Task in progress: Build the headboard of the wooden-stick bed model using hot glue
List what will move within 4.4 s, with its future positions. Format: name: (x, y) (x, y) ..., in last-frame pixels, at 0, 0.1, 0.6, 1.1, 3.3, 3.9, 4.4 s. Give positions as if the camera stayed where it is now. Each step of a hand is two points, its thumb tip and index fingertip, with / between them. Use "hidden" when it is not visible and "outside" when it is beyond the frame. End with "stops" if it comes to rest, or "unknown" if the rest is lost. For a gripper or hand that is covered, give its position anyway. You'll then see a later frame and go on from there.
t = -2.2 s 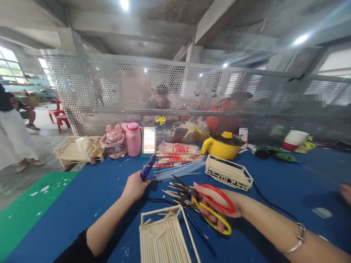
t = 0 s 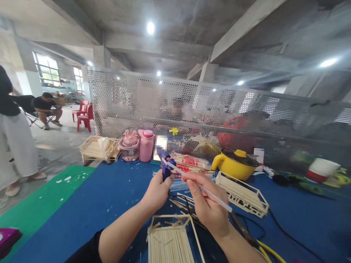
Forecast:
blue hot glue gun: hidden (165, 164) (165, 162) (163, 158) hidden (183, 219) (185, 219)
translucent glue stick: (199, 186) (207, 191) (198, 199) (204, 189) hidden (219, 204) (222, 207)
unfinished wooden-stick bed model: (171, 245) (171, 245) (171, 245) (171, 245) outside stops
right hand: (191, 184)/(185, 177) (194, 184)/(189, 177) (189, 194)/(181, 187) (190, 184)/(188, 177) unknown

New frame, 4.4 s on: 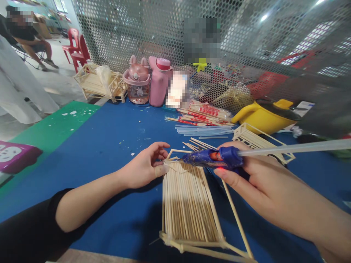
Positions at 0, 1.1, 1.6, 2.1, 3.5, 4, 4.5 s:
blue hot glue gun: (215, 158) (315, 146) (269, 130) (257, 130) (251, 133) stops
translucent glue stick: (296, 148) outside hidden hidden hidden hidden hidden
left hand: (170, 167)/(171, 149) (171, 167)/(171, 150) (171, 166)/(170, 148) (167, 169)/(170, 151) (170, 162)/(169, 163) (170, 162)/(169, 164) (168, 161)/(169, 154)
right hand: (217, 168)/(211, 154) (282, 152)/(286, 130) (273, 132)/(270, 133) (259, 138)/(264, 130) (185, 159)/(186, 165) (182, 158)/(184, 165) (190, 167)/(187, 172)

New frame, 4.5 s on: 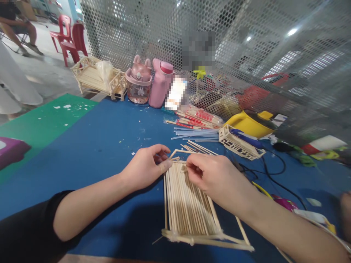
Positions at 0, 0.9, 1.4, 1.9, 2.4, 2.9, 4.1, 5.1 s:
left hand: (172, 162)/(172, 155) (173, 158)/(176, 151) (172, 158)/(176, 152) (172, 159)/(176, 152) (172, 159)/(177, 153) (172, 159)/(177, 153) (174, 158)/(176, 152) (188, 160)/(179, 138)
right hand: (193, 168)/(190, 172) (190, 164)/(187, 169) (187, 164)/(182, 169) (188, 159)/(183, 160) (188, 158)/(183, 160) (189, 158)/(181, 158) (191, 157)/(182, 158) (254, 172)/(270, 160)

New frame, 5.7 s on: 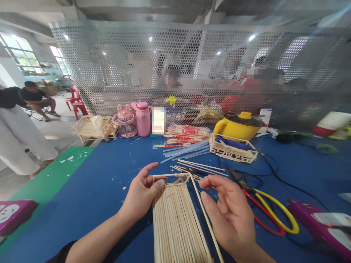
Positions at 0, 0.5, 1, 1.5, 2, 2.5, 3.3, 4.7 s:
blue hot glue gun: (233, 144) (233, 144) (228, 140) (234, 128) (225, 187) (200, 181) (205, 184) (201, 193)
translucent glue stick: hidden hidden hidden (277, 139) (264, 186) (238, 181) (240, 184) (233, 202)
unfinished wooden-stick bed model: (178, 223) (176, 222) (176, 211) (175, 216) (174, 221) (174, 223) stops
left hand: (166, 177)/(157, 163) (156, 179)/(158, 166) (159, 186)/(159, 186) (157, 185)/(155, 189) stops
right hand: (206, 194)/(208, 178) (230, 160)/(220, 160) (225, 142)/(228, 141) (231, 133)/(231, 139) (213, 197)/(202, 180) (191, 191)/(180, 177) (197, 193)/(185, 178) (197, 200)/(179, 183)

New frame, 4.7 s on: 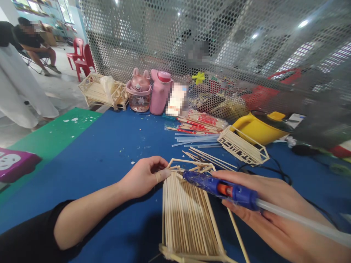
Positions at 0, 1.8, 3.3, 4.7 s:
blue hot glue gun: (222, 188) (218, 196) (281, 188) (254, 143)
translucent glue stick: (304, 221) (287, 241) outside hidden
unfinished wooden-stick bed model: (189, 213) (189, 214) (188, 209) (158, 172)
left hand: (171, 171)/(170, 172) (172, 171)/(170, 172) (172, 171)/(171, 173) (150, 140)/(144, 139)
right hand: (230, 199)/(214, 177) (228, 198)/(208, 181) (258, 186)/(253, 166) (222, 175)/(214, 174)

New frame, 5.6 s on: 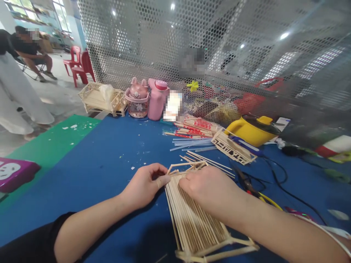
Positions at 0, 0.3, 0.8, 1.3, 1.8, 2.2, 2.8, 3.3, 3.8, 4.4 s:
unfinished wooden-stick bed model: (196, 213) (193, 211) (193, 206) (191, 199) (192, 200) (192, 199) (192, 202) stops
short wooden stick piece: (202, 187) (198, 192) (201, 146) (192, 156) (182, 166) stops
left hand: (171, 177)/(170, 178) (170, 175)/(170, 177) (174, 170)/(172, 172) (165, 150)/(167, 149) (177, 164)/(173, 146) (177, 163)/(173, 148) (175, 164)/(172, 149) (178, 165)/(173, 150) stops
right hand: (191, 183)/(189, 191) (200, 189)/(203, 196) (199, 148)/(197, 146) (188, 164)/(186, 159) (187, 166)/(183, 158) (183, 166)/(180, 158) (188, 157)/(187, 150) (183, 164)/(179, 151) (184, 164)/(178, 150) (188, 166)/(177, 149)

